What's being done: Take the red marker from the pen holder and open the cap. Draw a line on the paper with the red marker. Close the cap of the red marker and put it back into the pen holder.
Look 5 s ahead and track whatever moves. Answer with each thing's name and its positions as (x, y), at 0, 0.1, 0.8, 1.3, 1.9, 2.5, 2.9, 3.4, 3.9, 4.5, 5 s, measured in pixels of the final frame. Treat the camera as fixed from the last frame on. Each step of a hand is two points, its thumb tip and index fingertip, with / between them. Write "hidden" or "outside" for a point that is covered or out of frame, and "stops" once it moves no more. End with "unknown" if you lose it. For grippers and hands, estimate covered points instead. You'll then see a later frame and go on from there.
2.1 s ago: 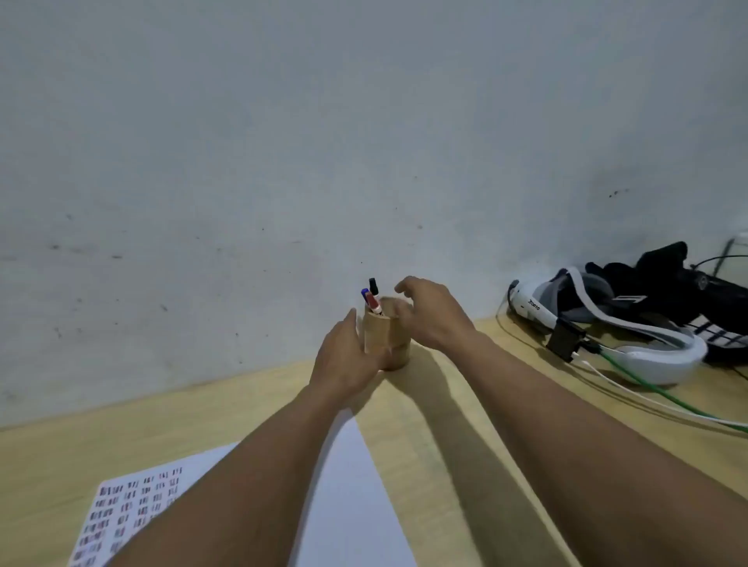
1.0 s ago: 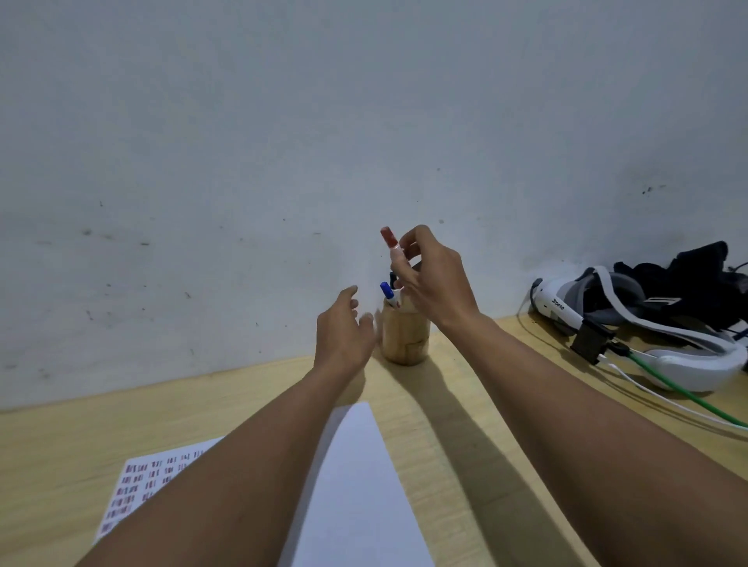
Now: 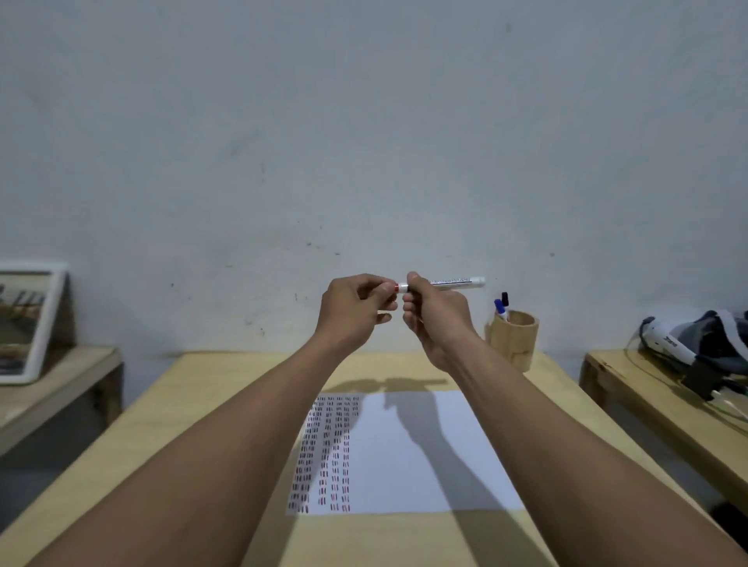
red marker: (437, 284) (428, 284) (380, 329) (388, 381) (382, 384) (390, 378) (393, 369) (409, 335) (426, 327) (423, 319) (498, 295)
red marker cap: (394, 288) (381, 288) (327, 353) (293, 395) (293, 395) (293, 395) (318, 373) (353, 343) (376, 332) (408, 312) (492, 275)
left hand: (385, 286)/(394, 291) (373, 286)/(382, 294) (285, 394)/(288, 385) (292, 410)/(291, 402) (295, 416)/(293, 397) (292, 397)/(285, 381) (300, 386)/(306, 379) (349, 332)/(357, 336) (372, 319)/(379, 326) (400, 298)/(408, 306) (450, 281)/(460, 292)
right hand: (409, 275)/(406, 290) (398, 277)/(393, 292) (354, 335)/(352, 349) (361, 392)/(363, 404) (359, 401)/(372, 421) (360, 388)/(368, 404) (375, 373)/(369, 385) (394, 328)/(389, 335) (411, 320)/(406, 329) (436, 316)/(442, 314) (496, 308)/(500, 323)

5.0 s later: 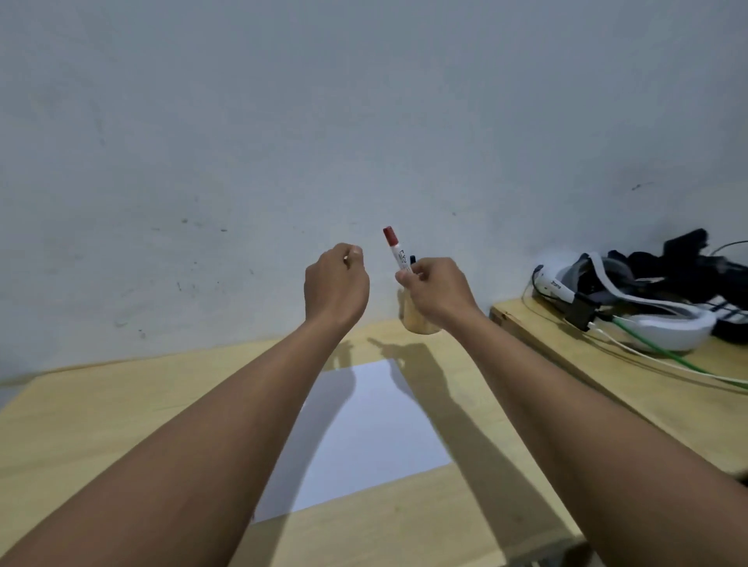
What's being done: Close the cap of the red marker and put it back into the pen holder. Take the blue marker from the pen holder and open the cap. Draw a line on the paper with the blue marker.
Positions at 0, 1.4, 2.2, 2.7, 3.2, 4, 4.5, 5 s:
red marker: (401, 257) hidden hidden (425, 271) stops
red marker cap: (390, 236) hidden hidden (427, 261) stops
blue marker: hidden (415, 275) (386, 241) (341, 271) (282, 299) (287, 338) (290, 371) (290, 370)
blue marker cap: hidden (411, 266) (366, 237) (293, 275) (205, 310) (182, 406) stops
left hand: (348, 247)/(361, 258) (413, 320)/(413, 293) (354, 232)/(371, 243) (284, 268)/(292, 272) (201, 298)/(213, 317) (188, 402)/(172, 374) (188, 432)/(180, 406) (192, 431)/(180, 406)
right hand: (400, 271)/(405, 286) (420, 277)/(421, 280) (378, 237)/(374, 237) (309, 258)/(302, 285) (250, 294)/(240, 309) (256, 359)/(262, 368) (263, 392)/(277, 407) (267, 394)/(278, 410)

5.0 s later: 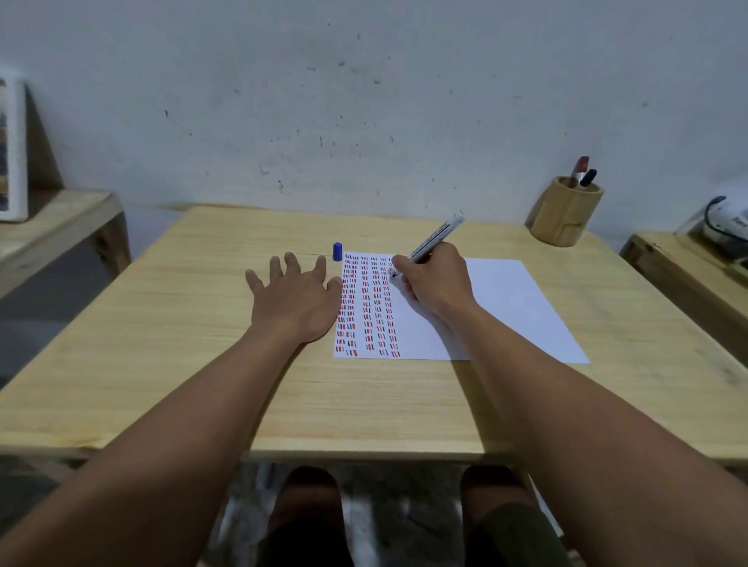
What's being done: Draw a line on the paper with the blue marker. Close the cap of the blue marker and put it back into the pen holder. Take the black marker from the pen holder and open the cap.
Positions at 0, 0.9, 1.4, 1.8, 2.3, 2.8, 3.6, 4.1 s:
blue marker: (430, 243) (456, 204) (504, 175) (509, 168) (591, 139) (628, 148) hidden hidden
blue marker cap: (338, 251) (350, 207) (446, 175) (494, 164) (580, 112) (653, 113) (577, 163) (577, 163)
black marker: hidden hidden hidden hidden hidden hidden (574, 185) (602, 145)
black marker cap: (588, 178) (588, 178) (588, 178) (588, 178) (588, 178) (588, 178) (581, 172) (622, 108)
left hand: (336, 276)/(319, 255) (354, 211)/(358, 215) (437, 171)/(440, 176) (495, 145)/(493, 156) (567, 92)/(567, 122) (586, 219)/(546, 188) (554, 224)/(556, 206) (561, 210)/(538, 186)
right hand: (402, 262)/(410, 279) (430, 204)/(424, 211) (472, 165)/(466, 176) (516, 160)/(524, 177) (587, 150)/(583, 163) (635, 137)/(638, 132) (583, 183)/(572, 188) (614, 121)/(610, 126)

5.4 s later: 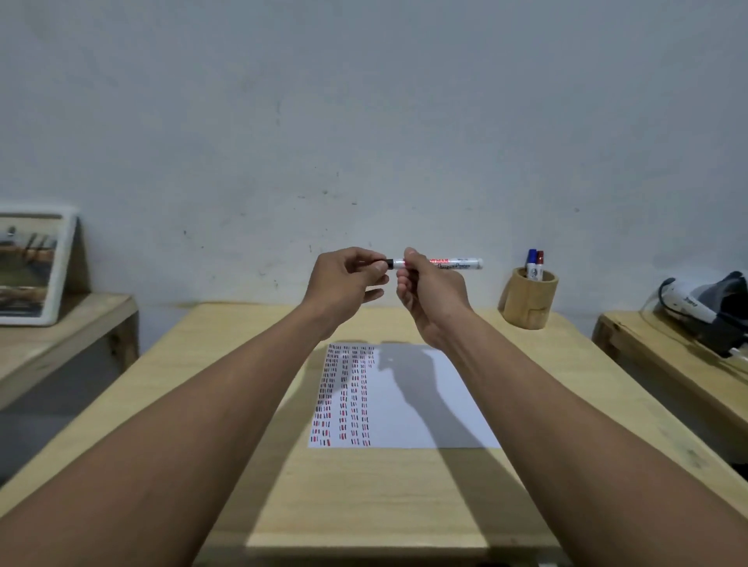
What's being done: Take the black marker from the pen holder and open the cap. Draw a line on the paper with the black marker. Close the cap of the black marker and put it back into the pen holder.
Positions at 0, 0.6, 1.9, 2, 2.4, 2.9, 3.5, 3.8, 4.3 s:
black marker: (435, 263) (395, 277) (405, 333) (405, 333) (403, 333) (415, 324) (424, 303) (444, 289) (456, 285)
black marker cap: (388, 264) (350, 282) (312, 346) (312, 346) (312, 346) (312, 346) (359, 302) (387, 293) (416, 283)
left hand: (380, 269)/(386, 265) (342, 282)/(345, 285) (301, 369)/(296, 366) (301, 368)/(295, 362) (302, 368)/(294, 359) (312, 342)/(301, 319) (353, 300)/(357, 300) (380, 291)/(383, 291) (406, 280)/(412, 283)
right hand: (406, 253)/(403, 266) (366, 271)/(362, 281) (383, 346)/(391, 359) (383, 346)/(393, 360) (381, 348)/(391, 360) (388, 333)/(394, 347) (402, 302)/(400, 308) (420, 286)/(413, 292) (432, 277)/(428, 284)

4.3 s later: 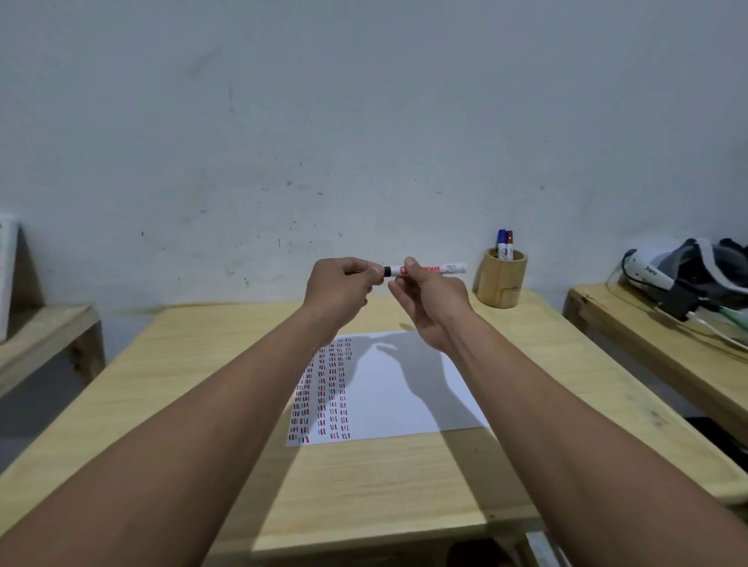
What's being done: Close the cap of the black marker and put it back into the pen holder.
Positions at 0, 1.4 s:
black marker: (427, 270) (519, 234)
black marker cap: (387, 271) (530, 206)
left hand: (376, 268)/(383, 271) (511, 280)/(494, 264)
right hand: (402, 264)/(399, 271) (524, 221)/(521, 223)

